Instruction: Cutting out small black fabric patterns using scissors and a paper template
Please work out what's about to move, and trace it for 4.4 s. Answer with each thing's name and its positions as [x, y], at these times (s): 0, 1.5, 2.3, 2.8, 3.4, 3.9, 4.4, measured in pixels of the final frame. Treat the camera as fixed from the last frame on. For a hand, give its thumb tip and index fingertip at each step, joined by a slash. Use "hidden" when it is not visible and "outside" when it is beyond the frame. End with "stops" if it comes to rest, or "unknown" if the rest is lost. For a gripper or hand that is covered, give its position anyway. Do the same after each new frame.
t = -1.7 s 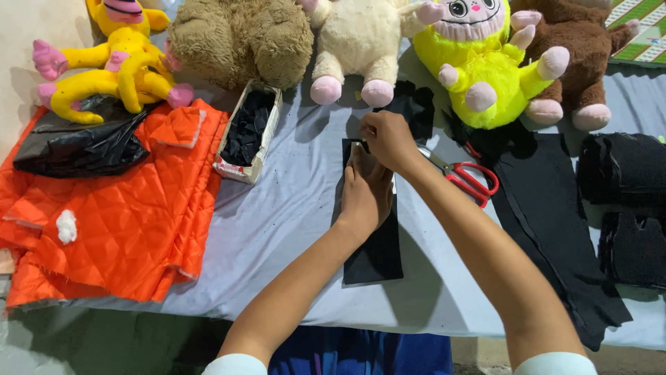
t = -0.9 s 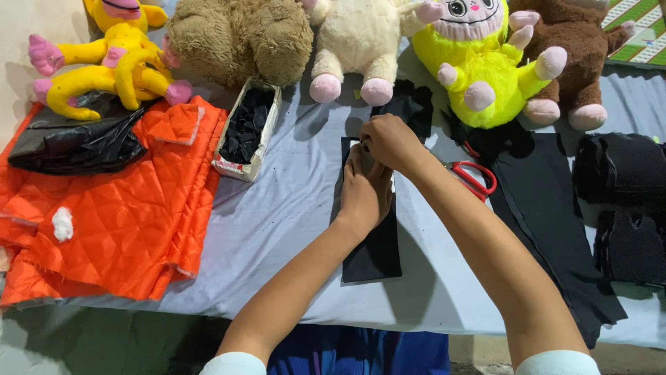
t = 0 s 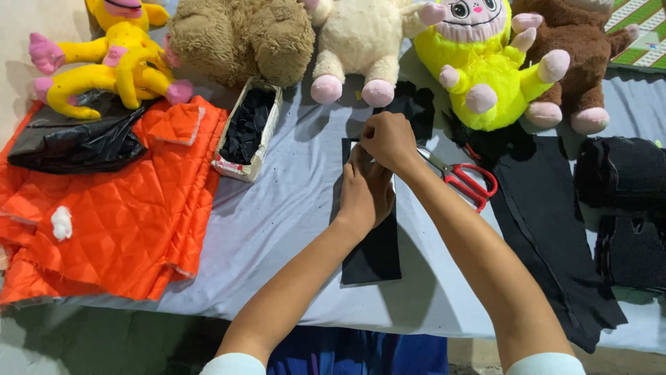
left hand: [384, 182]/[386, 154] [390, 187]/[387, 164] [391, 190]/[390, 161] [382, 196]/[385, 156] [389, 186]/[383, 173] [387, 189]/[382, 171] [392, 189]/[385, 165]
right hand: [367, 137]/[367, 142] [371, 137]/[364, 135] [354, 139]/[352, 137] [354, 141]/[348, 138] [355, 152]/[350, 162] [350, 146]/[361, 152] [361, 141]/[365, 149]

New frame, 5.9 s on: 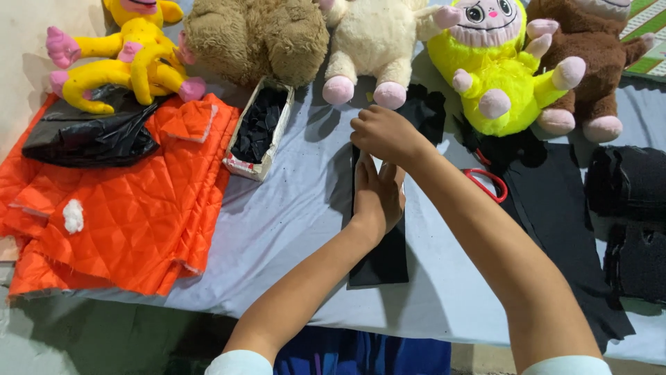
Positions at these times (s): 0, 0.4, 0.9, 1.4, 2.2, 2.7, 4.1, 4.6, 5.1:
left hand: [404, 190]/[395, 162] [398, 187]/[393, 163] [401, 189]/[396, 159] [401, 190]/[397, 157] [396, 184]/[396, 160] [358, 176]/[387, 174] [350, 184]/[388, 170] [354, 173]/[384, 170] [353, 176]/[388, 170]
right hand: [353, 131]/[368, 139] [359, 144]/[368, 149] [362, 143]/[364, 143] [359, 137]/[361, 143] [431, 161]/[431, 156] [419, 176]/[416, 173] [368, 202]/[368, 203] [399, 203]/[397, 202] [427, 194]/[421, 194]

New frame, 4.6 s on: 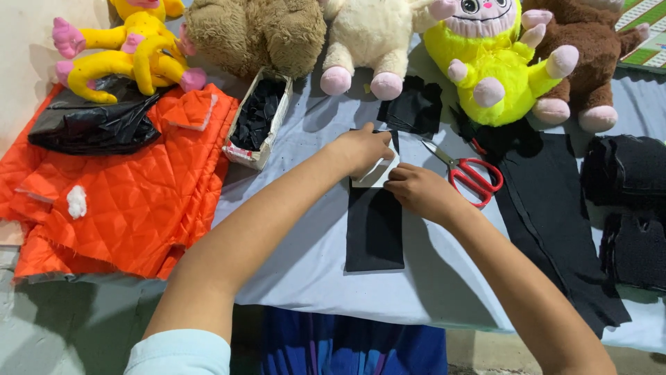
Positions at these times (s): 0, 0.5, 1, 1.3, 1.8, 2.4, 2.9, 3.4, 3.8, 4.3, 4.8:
white paper template: [377, 170] [377, 170] [377, 170] [377, 170] [377, 170] [377, 170] [377, 170] [377, 170] [377, 170] [377, 170] [333, 131]
left hand: [351, 161]/[381, 158] [350, 165]/[385, 159] [359, 157]/[384, 154] [373, 167]/[379, 158] [384, 167]/[382, 158] [390, 176]/[383, 157] [388, 183]/[382, 165] [357, 204]/[352, 185] [395, 186]/[389, 165] [404, 183]/[397, 162] [349, 144]/[338, 135]
right hand: [394, 188]/[392, 187] [421, 179]/[415, 179] [416, 206]/[400, 192] [414, 207]/[402, 192] [435, 194]/[418, 180] [359, 148]/[357, 146] [359, 148]/[358, 149] [361, 153]/[359, 154] [358, 161]/[356, 165] [370, 145]/[369, 149] [376, 165]/[373, 153]

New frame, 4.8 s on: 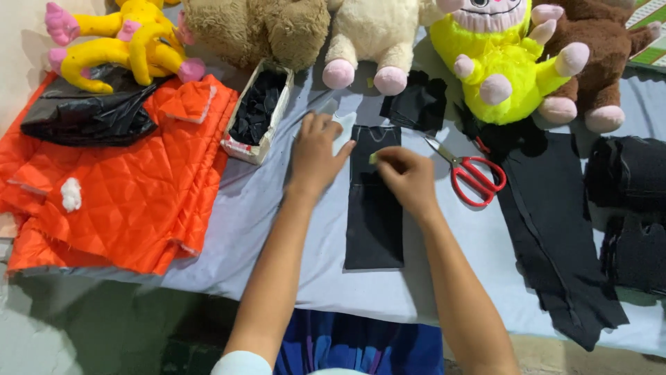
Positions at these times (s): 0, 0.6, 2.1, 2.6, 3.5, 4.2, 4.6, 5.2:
small yellow tailor's chalk: [373, 158] [351, 171] [385, 152] [381, 151] [322, 131] [329, 135] stops
red-handled scissors: [465, 170] [465, 170] [465, 170] [465, 170] [458, 164] [464, 162] [463, 162] [442, 156]
left hand: [352, 143]/[341, 133] [354, 152]/[338, 133] [355, 137]/[352, 125] [376, 153]/[374, 144] [374, 156]/[372, 127] [381, 153]/[380, 156] [360, 132]/[367, 145] [363, 141]/[380, 145]
right hand: [380, 166]/[377, 154] [357, 174]/[352, 170] [394, 157]/[389, 148] [386, 156]/[385, 150] [473, 161]/[469, 153] [460, 177]/[463, 158] [470, 164]/[459, 136] [457, 147]/[438, 121]

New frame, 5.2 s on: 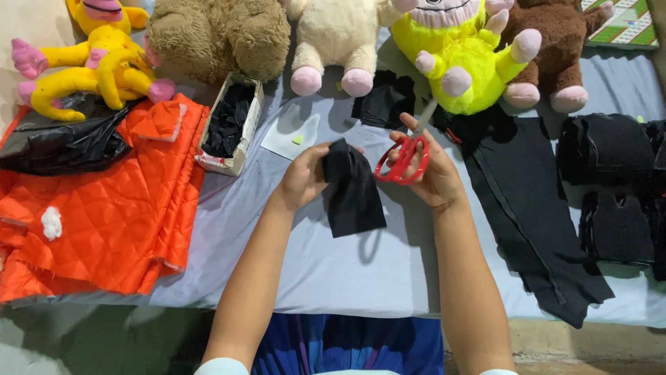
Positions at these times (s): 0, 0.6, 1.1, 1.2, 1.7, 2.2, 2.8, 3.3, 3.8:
black fabric strip: [352, 187] [342, 165] [371, 169] [371, 170] [366, 164] [359, 145] [355, 139] stops
red-handled scissors: [409, 149] [386, 176] [433, 154] [430, 153] [417, 156] [403, 158] [395, 181] [386, 180] [382, 178]
left hand: [332, 142]/[349, 144] [317, 135]/[330, 136] [352, 183]/[351, 147] [354, 181]/[357, 149] [347, 164]/[354, 155] [345, 135]/[349, 128] [346, 139]/[342, 109] [356, 154]/[352, 116] [356, 155]/[352, 116]
right hand: [424, 139]/[405, 116] [369, 182]/[379, 170] [417, 155]/[422, 135] [411, 154]/[416, 131] [401, 146]/[414, 120] [394, 154]/[392, 135] [393, 176]/[367, 174] [375, 181]/[361, 177] [369, 184]/[365, 187]

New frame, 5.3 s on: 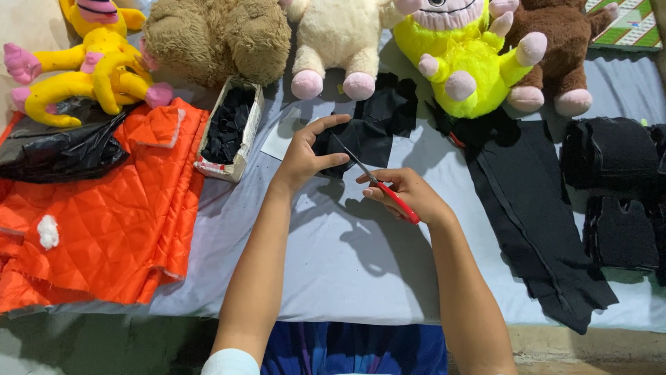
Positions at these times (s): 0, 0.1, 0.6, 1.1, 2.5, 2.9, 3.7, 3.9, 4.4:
black fabric strip: [356, 145] [356, 145] [352, 142] [357, 164] [351, 153] [353, 158] [354, 159] [354, 159] [347, 151]
red-handled scissors: [381, 185] [381, 186] [385, 184] [389, 155] [389, 188] [385, 188] [384, 189] [384, 189] [404, 177]
left hand: [352, 161]/[348, 120] [352, 162]/[349, 120] [348, 155]/[339, 113] [363, 153]/[361, 118] [353, 167]/[356, 132] [359, 176]/[363, 139] [360, 180]/[365, 140] [359, 180]/[364, 138] [352, 171]/[350, 125]
right hand: [367, 195]/[359, 183] [367, 194]/[359, 183] [372, 189]/[365, 179] [373, 153]/[373, 144] [374, 198]/[369, 198] [369, 198]/[365, 195] [369, 194]/[366, 198] [370, 194]/[368, 199] [385, 175]/[385, 186]

